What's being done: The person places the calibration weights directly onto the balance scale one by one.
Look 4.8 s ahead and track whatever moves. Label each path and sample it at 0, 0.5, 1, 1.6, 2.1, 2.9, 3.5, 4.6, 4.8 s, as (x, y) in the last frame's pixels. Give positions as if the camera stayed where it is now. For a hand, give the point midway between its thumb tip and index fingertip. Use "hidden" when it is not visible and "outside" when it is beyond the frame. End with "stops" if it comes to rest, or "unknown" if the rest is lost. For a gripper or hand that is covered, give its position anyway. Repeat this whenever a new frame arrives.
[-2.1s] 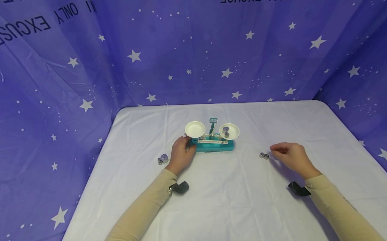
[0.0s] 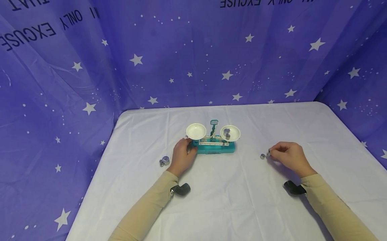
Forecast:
small silver calibration weight: (268, 154) (267, 150) (263, 148) (259, 148) (255, 144) (240, 130) (231, 131) stops
right hand: (271, 153) (269, 149) (264, 146) (258, 146) (256, 142) (240, 129) (231, 129) (230, 132) (230, 132)

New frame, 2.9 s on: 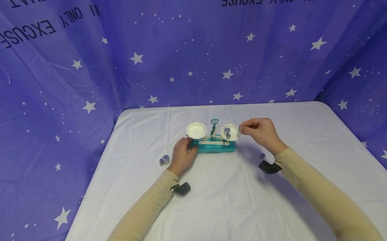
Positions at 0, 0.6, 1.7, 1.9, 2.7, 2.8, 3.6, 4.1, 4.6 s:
small silver calibration weight: (240, 130) (232, 131) (231, 133) stops
right hand: (240, 129) (232, 128) (230, 132) (230, 132) (231, 132) (232, 131) (260, 133) (270, 144) (269, 152)

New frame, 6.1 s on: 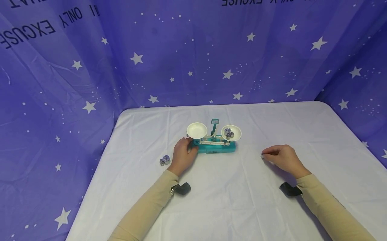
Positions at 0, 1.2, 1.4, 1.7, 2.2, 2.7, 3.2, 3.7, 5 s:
small silver calibration weight: (262, 156) (263, 145) (261, 141) (255, 135) (241, 129) (235, 129) (233, 131) stops
right hand: (263, 155) (264, 144) (261, 140) (255, 133) (242, 127) (235, 127) stops

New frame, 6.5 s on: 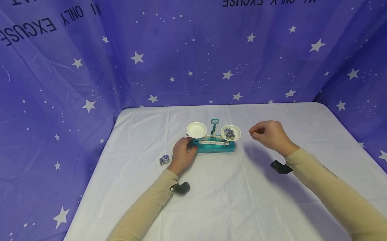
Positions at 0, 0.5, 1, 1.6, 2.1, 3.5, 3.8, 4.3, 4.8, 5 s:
left hand: (195, 142) (194, 142) (194, 143) (194, 143) (194, 143) (193, 142) (185, 140) (165, 140) (155, 149) (154, 153)
right hand: (251, 134) (245, 144) (236, 148) (231, 150) stops

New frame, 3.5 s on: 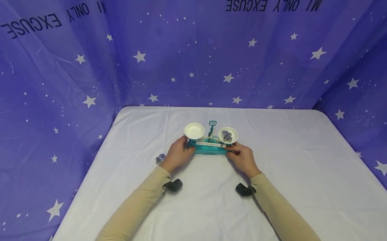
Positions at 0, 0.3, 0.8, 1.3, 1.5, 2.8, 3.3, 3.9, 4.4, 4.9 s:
small silver calibration weight: (158, 163) (158, 163) (158, 163) (158, 163) (158, 163) (158, 161) (157, 160) (154, 161) (156, 154) (167, 138)
left hand: (191, 142) (183, 140) (163, 140) (153, 147) (152, 152) (156, 162) (153, 161) (149, 159) (152, 153) (164, 136)

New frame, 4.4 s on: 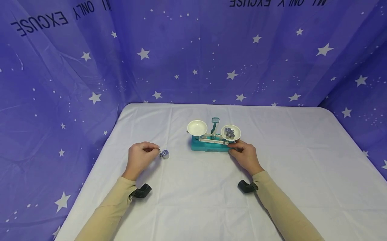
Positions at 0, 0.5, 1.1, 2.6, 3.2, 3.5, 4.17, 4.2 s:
small silver calibration weight: (159, 150) (170, 135) (189, 122) hidden (202, 127) stops
left hand: (155, 149) (167, 133) (188, 120) (203, 126) (197, 122) (184, 124) (159, 143) (158, 144)

